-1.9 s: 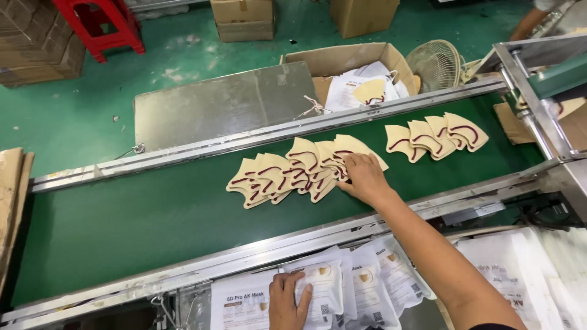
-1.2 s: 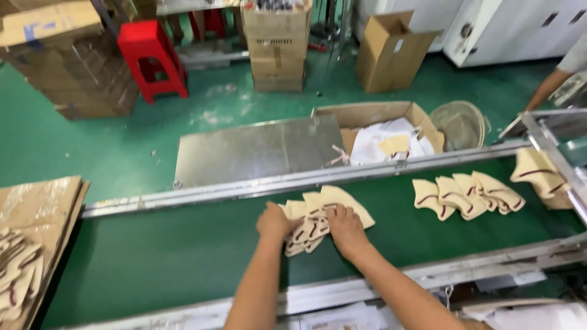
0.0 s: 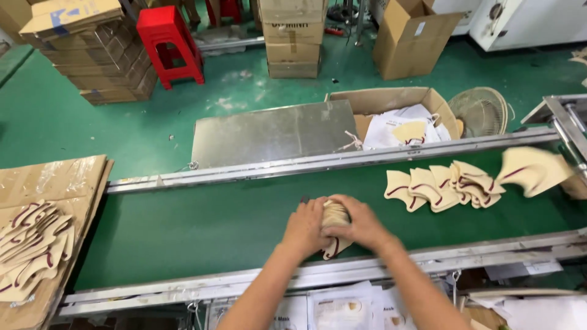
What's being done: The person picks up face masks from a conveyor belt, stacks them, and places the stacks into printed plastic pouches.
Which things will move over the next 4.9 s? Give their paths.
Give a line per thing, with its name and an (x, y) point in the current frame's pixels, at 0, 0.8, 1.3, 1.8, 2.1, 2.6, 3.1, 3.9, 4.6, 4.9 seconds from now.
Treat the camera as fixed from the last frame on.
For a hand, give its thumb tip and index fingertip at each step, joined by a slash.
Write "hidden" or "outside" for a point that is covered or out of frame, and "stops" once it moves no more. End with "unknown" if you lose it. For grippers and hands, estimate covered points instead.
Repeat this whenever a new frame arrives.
stack of beige masks with maroon loops: (336, 225) (344, 202) (314, 245) (329, 255) (335, 275) (320, 308) outside outside (335, 325) outside
white printed mask pouch: (283, 314) (283, 314) (283, 314) (283, 314) outside outside outside outside outside outside
left hand: (328, 241)/(324, 200) (257, 234)/(246, 223) (313, 259)/(304, 220) (265, 293)/(260, 299) (267, 320)/(266, 316) outside outside outside outside outside/(298, 326)
right hand: (325, 232)/(330, 198) (320, 204)/(324, 194) (306, 257)/(306, 222) (339, 257)/(339, 232) (346, 278)/(349, 246) outside/(320, 296) outside/(345, 317) outside/(336, 308) outside/(332, 311) outside

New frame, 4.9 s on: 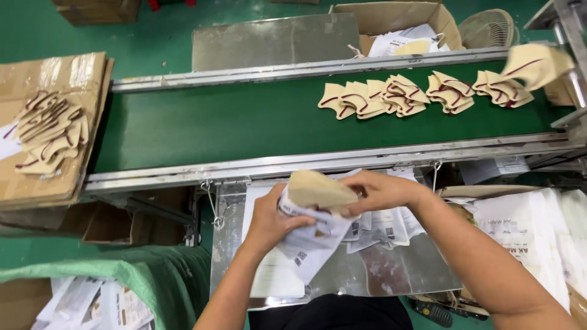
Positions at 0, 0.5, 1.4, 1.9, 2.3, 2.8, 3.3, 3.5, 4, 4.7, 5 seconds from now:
white printed mask pouch: (310, 237) (328, 250) (294, 240) (302, 232) (323, 205) (352, 215) hidden hidden hidden hidden hidden
bunch of filled white mask pouches: (381, 222) (381, 222) (381, 222) (381, 222) (381, 222) (366, 232) outside outside hidden hidden hidden
stack of beige masks with maroon loops: (411, 95) (411, 95) (411, 95) (411, 95) (411, 95) (411, 95) (411, 95) (411, 95) (411, 95) (324, 83) (288, 75)
left hand: (313, 218)/(296, 185) (336, 236)/(321, 219) (288, 217)/(284, 217) (291, 199)/(291, 200) (309, 195)/(301, 199) (338, 219)/(326, 218) (73, 296)/(56, 286) outside (145, 306)/(126, 308) (256, 103)/(247, 103) (248, 105)/(245, 108)
right hand: (345, 217)/(323, 199) (348, 244)/(342, 238) (291, 226)/(297, 219) (331, 236)/(333, 244) (415, 194)/(421, 190) (392, 240)/(404, 216) (167, 230)/(143, 179) outside (272, 195)/(268, 179) (328, 114)/(331, 101) (280, 123)/(284, 99)

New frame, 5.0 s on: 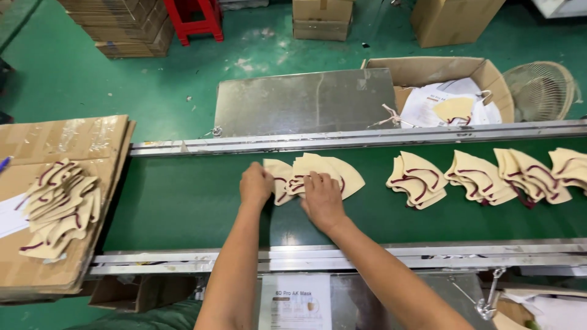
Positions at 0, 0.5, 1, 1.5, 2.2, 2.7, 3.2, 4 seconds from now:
stack of beige masks with maroon loops: (314, 178) (279, 214) (260, 220) (296, 222) (358, 208) (392, 219) (375, 216) outside
left hand: (266, 172)/(262, 173) (263, 209)/(252, 199) (240, 216)/(236, 205) (286, 214)/(283, 201) (350, 202)/(335, 191) (387, 236)/(379, 189) (373, 224)/(363, 194) outside/(365, 317)
right hand: (300, 204)/(307, 178) (311, 190)/(316, 175) (280, 196)/(280, 189) (320, 198)/(331, 172) (423, 188)/(423, 180) (398, 240)/(419, 178) (375, 225)/(376, 194) outside/(379, 318)

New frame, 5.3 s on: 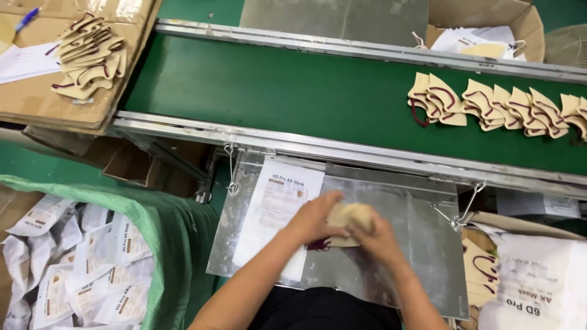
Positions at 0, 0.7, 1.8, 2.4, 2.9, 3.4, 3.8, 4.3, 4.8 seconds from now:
stack of beige masks with maroon loops: (347, 225) (359, 213) (379, 182) (364, 199) (363, 223) hidden hidden hidden hidden
white printed mask pouch: (275, 213) (324, 243) (350, 217) (342, 235) (354, 248) (360, 249) (369, 247) (378, 233) (359, 209)
left hand: (346, 234)/(341, 196) (343, 225)/(346, 217) (372, 222)/(372, 215) (356, 220)/(348, 195) (369, 234)/(361, 217) (358, 224)/(356, 222) (355, 215)/(352, 212) (365, 214)/(362, 209) (335, 184)/(333, 188)
right hand: (350, 225)/(356, 202) (351, 223)/(358, 192) (378, 202)/(380, 167) (374, 230)/(363, 209) (376, 246)/(364, 238) (359, 241)/(350, 234) (353, 223)/(360, 214) (363, 220)/(366, 212) (381, 246)/(386, 255)

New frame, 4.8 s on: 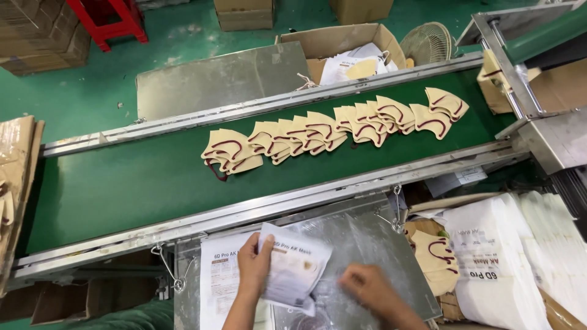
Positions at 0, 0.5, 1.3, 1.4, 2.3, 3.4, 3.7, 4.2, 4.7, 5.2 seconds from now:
white printed mask pouch: (292, 268) (325, 256) stops
stack of beige masks with maroon loops: (273, 141) (273, 141) (258, 133) (257, 135) (209, 150) (236, 155) (241, 157) (223, 159) (218, 182) (251, 262)
left hand: (276, 238)/(277, 242) (304, 253)/(289, 234) (218, 188)/(220, 186) (199, 149)/(182, 152) (216, 163)/(209, 155) (252, 185)/(242, 159) (249, 180)/(243, 152) (251, 185)/(232, 143) (176, 190)/(163, 180) (176, 241)/(175, 234)
right hand: (339, 282)/(347, 288) (355, 147)/(362, 124) (307, 149)/(313, 132) (307, 149)/(312, 135) (227, 187)/(229, 157) (246, 182)/(246, 130) (238, 178)/(251, 128) (239, 184)/(240, 139) (246, 163)/(237, 166) (257, 238)/(258, 229)

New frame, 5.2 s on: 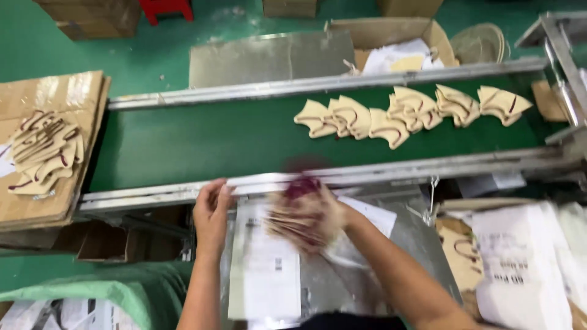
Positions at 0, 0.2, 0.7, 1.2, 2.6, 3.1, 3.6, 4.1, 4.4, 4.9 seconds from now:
stack of beige masks with maroon loops: (301, 215) (307, 244) (319, 267) (337, 228) (339, 222) (310, 205) (314, 209) (313, 214) (311, 226) (321, 234)
white printed mask pouch: (270, 261) (270, 261) (270, 261) (276, 260) (309, 259) (303, 231) (308, 246) (302, 240) (309, 250) (319, 256)
left hand: (224, 194)/(223, 189) (300, 251)/(290, 199) (311, 272)/(312, 244) (267, 229)/(264, 221) (316, 248)/(318, 243) (323, 245)/(324, 240) (319, 250)/(319, 243) (310, 243)/(277, 205) (301, 249)/(293, 228) (315, 251)/(308, 233)
right hand: (295, 204)/(296, 197) (298, 241)/(303, 223) (312, 281)/(310, 253) (343, 225)/(339, 211) (346, 221)/(328, 199) (315, 219)/(306, 197) (323, 225)/(315, 204) (325, 238)/(313, 220) (332, 239)/(315, 222) (331, 251)/(318, 240)

